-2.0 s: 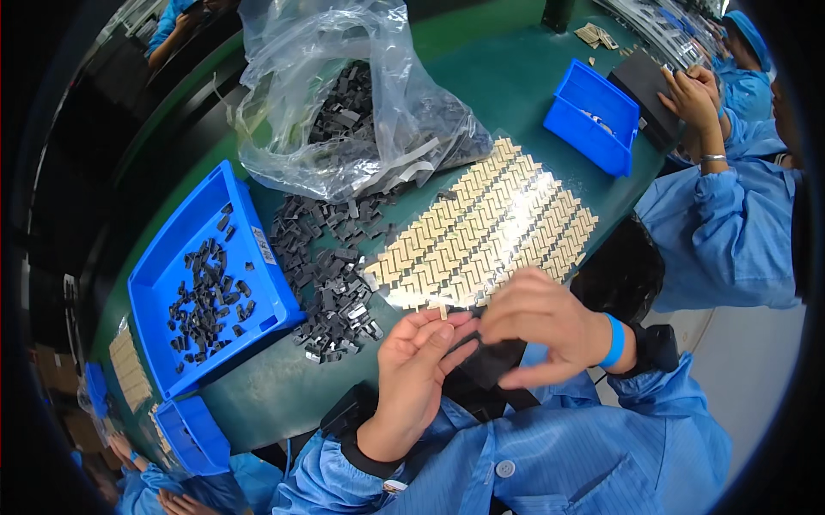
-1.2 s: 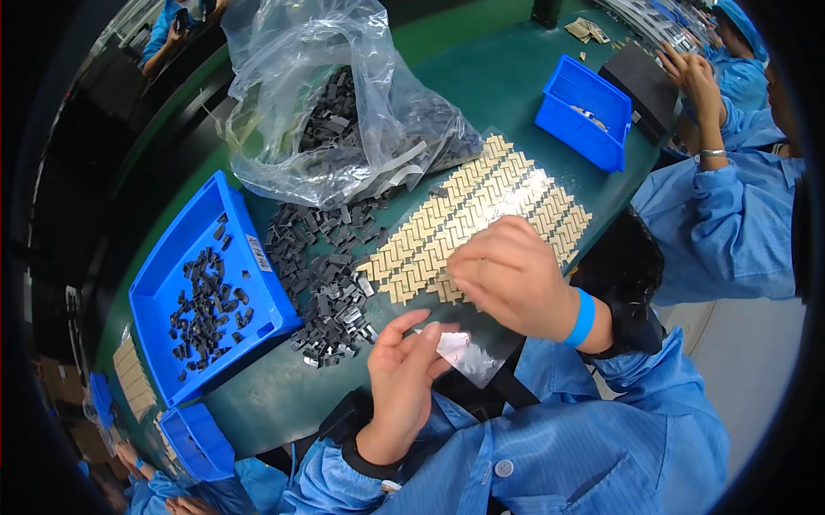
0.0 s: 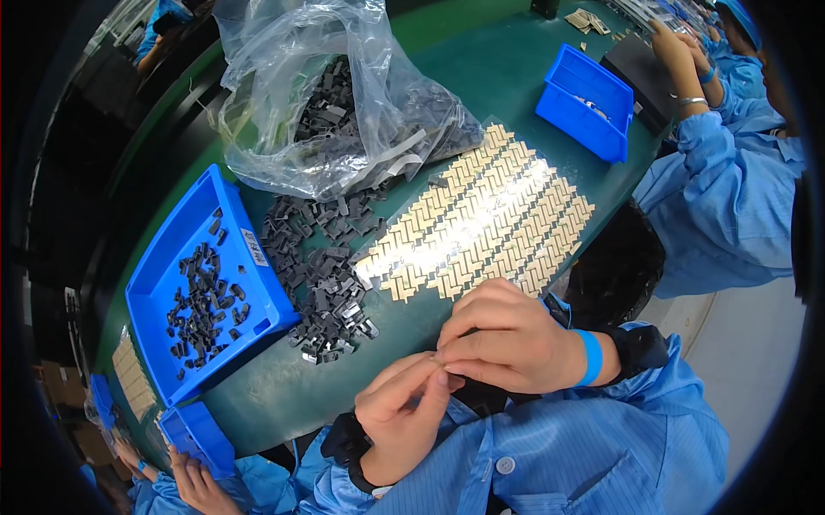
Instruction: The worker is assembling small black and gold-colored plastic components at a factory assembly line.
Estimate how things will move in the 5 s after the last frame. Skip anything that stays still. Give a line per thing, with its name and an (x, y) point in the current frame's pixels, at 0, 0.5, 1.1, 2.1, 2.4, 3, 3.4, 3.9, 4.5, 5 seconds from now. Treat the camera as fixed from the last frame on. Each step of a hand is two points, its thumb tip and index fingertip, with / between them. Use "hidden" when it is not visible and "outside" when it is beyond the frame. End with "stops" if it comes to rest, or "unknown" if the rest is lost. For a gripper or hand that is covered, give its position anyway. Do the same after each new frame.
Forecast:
small gold-backed adhesive piece: (438, 359) (429, 356) (433, 357) (424, 387) (453, 393) (448, 311) (447, 314) (423, 342) stops
left hand: (441, 370)/(444, 355) (433, 374)/(442, 366) (425, 369)/(423, 352) (411, 406)/(418, 399) (439, 420)/(459, 408) (352, 326)/(330, 304) (319, 304)/(309, 280) (388, 355)/(402, 337) (419, 370)/(413, 342) (422, 364)/(410, 339)
right hand: (457, 366)/(454, 354) (469, 338)/(464, 332) (454, 367)/(441, 359) (655, 239)/(657, 237) (505, 366)/(502, 354) (467, 313)/(470, 307) (468, 318)/(471, 312) (442, 376)/(439, 338) (443, 357)/(436, 334) (442, 346)/(437, 340)

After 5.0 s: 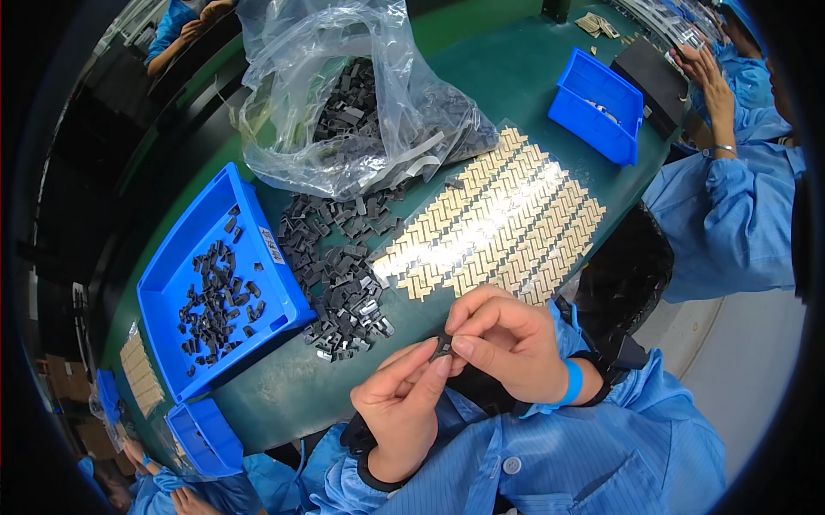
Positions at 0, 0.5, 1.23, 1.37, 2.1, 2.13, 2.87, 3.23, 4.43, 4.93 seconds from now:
small gold-backed adhesive piece: (445, 344) (445, 345) (447, 348) (447, 347) (441, 343) (441, 343) (436, 356) (449, 373) hidden hidden
small black plastic housing: (441, 349) (441, 350) (444, 353) (443, 353) (439, 349) (440, 349) (432, 360) (449, 375) (344, 360) hidden
right hand: (461, 348)/(456, 342) (458, 347)/(459, 343) (460, 348)/(460, 345) (458, 348)/(458, 346) (451, 354)/(455, 347) (451, 355)/(455, 347) (452, 369)/(447, 350) (464, 370)/(465, 371) (496, 374)/(502, 351) (525, 344)/(525, 337)

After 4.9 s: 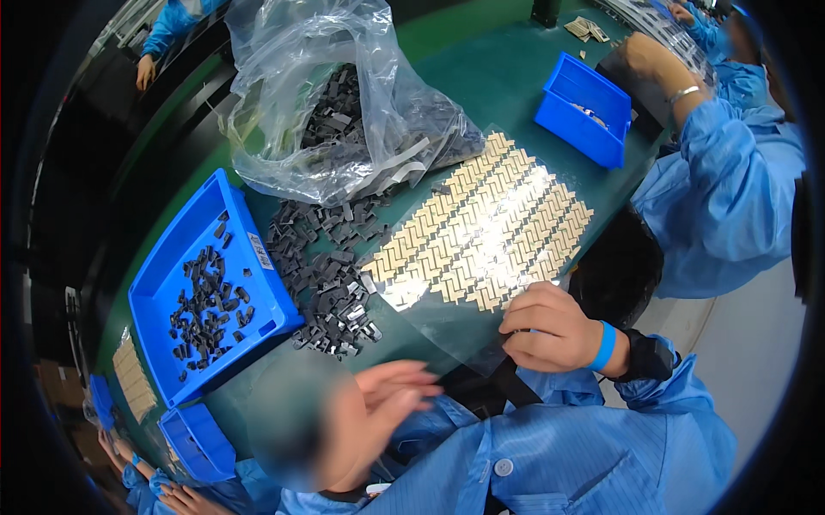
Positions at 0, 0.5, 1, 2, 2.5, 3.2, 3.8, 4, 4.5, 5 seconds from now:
small gold-backed adhesive piece: hidden (472, 309) (467, 327) (453, 368) (446, 364) (436, 356) (438, 361) (442, 360) (418, 389) (448, 397)
left hand: (405, 387)/(411, 362) (473, 337)/(465, 309) (472, 331)/(469, 307) (447, 378)/(459, 363) (441, 375)/(449, 360) (431, 373)/(434, 358) (436, 374)/(430, 358) (439, 374)/(437, 358) (417, 394)/(408, 381) (436, 426)/(455, 413)
right hand: (511, 349)/(510, 342) (492, 328)/(493, 309) (496, 283)/(501, 278) (466, 371)/(461, 359) (462, 373)/(459, 362) (457, 368)/(446, 359) (452, 369)/(438, 363) (455, 365)/(441, 360) (636, 267)/(635, 260) (468, 397)/(464, 387)

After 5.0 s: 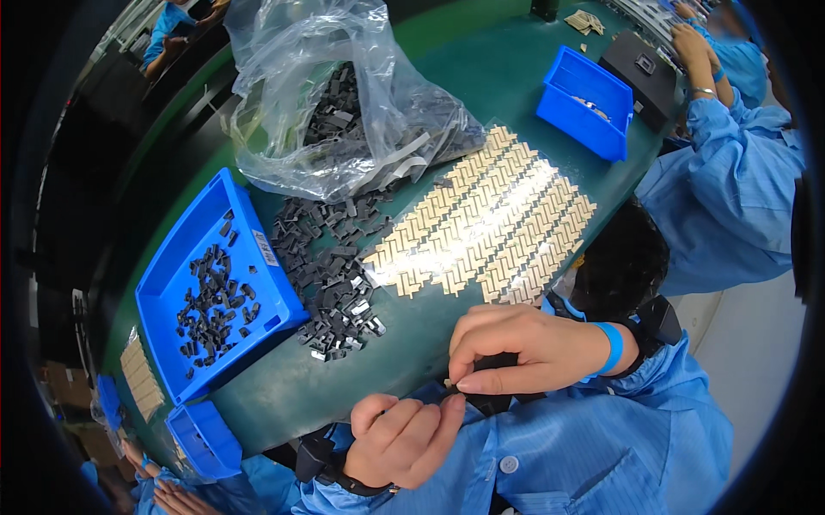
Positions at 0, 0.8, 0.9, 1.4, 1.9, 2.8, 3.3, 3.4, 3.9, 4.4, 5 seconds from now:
small gold-backed adhesive piece: (451, 390) (434, 324) (436, 324) (429, 323) (416, 343) (423, 341) (418, 352) (419, 352) (482, 309) (465, 338) (445, 341)
small black plastic housing: hidden hidden hidden (354, 345) (413, 353) (415, 351) (425, 368) (428, 372) (499, 358) (453, 348) (441, 349)
left hand: (439, 418)/(458, 406) (378, 344)/(364, 328) (377, 345)/(361, 328) (352, 354)/(334, 324) (397, 367)/(404, 340) (411, 369)/(406, 345) (405, 371)/(425, 361) (405, 373)/(424, 363) (484, 372)/(484, 357) (447, 368)/(443, 340) (441, 367)/(434, 338)
right hand: (471, 390)/(467, 380) (456, 327)/(459, 322) (456, 327)/(459, 322) (448, 332)/(448, 326) (432, 356)/(431, 344) (435, 352)/(433, 345) (431, 356)/(430, 355) (432, 357)/(428, 357) (495, 328)/(488, 309) (479, 346)/(478, 338) (455, 352)/(456, 345)

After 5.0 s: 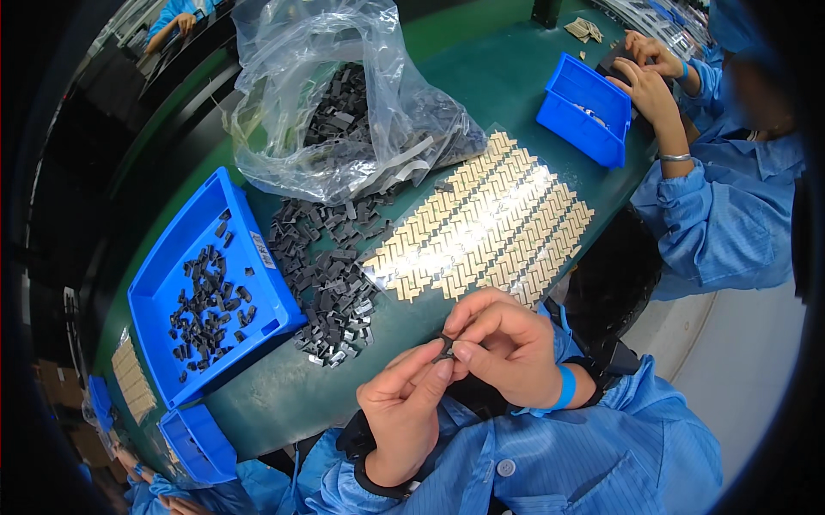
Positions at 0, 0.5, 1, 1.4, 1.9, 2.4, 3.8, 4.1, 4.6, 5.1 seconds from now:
small gold-backed adhesive piece: (447, 344) (449, 344) (446, 344) (439, 346) (434, 356) (442, 370) hidden hidden hidden hidden
small black plastic housing: (443, 351) (447, 350) (445, 350) (438, 350) (432, 359) (442, 371) hidden hidden hidden hidden
small gold-backed adhesive piece: hidden hidden hidden hidden hidden hidden (498, 351) (500, 344) (502, 320) (487, 334)
left hand: (443, 370)/(436, 341) (445, 371)/(438, 344) (437, 369)/(435, 345) (426, 366)/(426, 349) (439, 371)/(424, 338) (445, 376)/(436, 337) (461, 406)/(459, 394) (502, 359)/(498, 327) (495, 335)/(502, 320) (482, 336)/(502, 329)
right hand: (458, 355)/(459, 347) (456, 356)/(462, 349) (452, 358)/(461, 353) (445, 360)/(453, 351) (450, 366)/(448, 353) (449, 375)/(460, 368) (524, 338)/(523, 329) (516, 348)/(515, 336) (510, 331)/(509, 316) (514, 293)/(512, 289)

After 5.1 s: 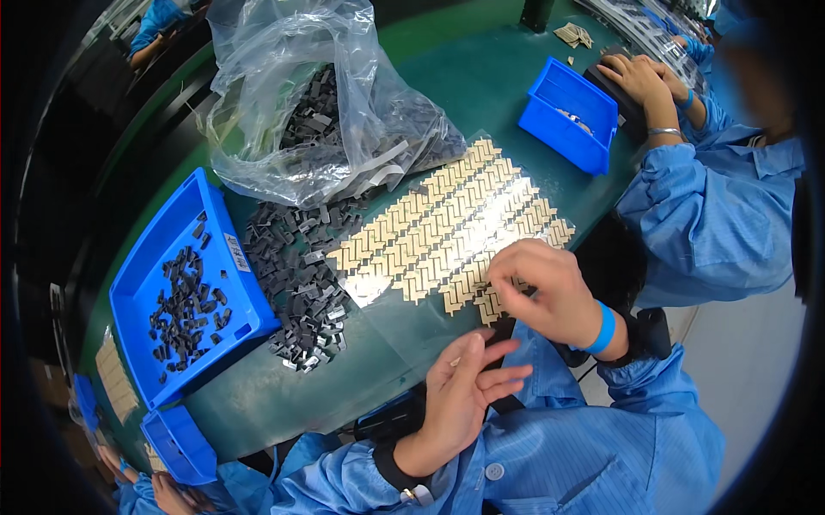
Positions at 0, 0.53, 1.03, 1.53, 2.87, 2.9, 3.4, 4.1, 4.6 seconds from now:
small gold-backed adhesive piece: (473, 339) (453, 357) (451, 372) (437, 366) (428, 362) (428, 362) (413, 358) (419, 365) (414, 358)
left hand: (468, 341)/(490, 335) (449, 372)/(468, 353) (453, 381)/(469, 371) (441, 381)/(447, 368) (423, 378)/(432, 367) (425, 379)/(432, 365) (397, 368)/(398, 358) (419, 380)/(416, 375) (404, 373)/(373, 347)
right hand: (500, 293)/(497, 289) (478, 370)/(473, 354) (466, 365)/(460, 357) (458, 379)/(458, 366) (451, 369)/(448, 357) (450, 368)/(449, 356) (440, 370)/(439, 364) (431, 375)/(422, 372) (428, 370)/(414, 364)

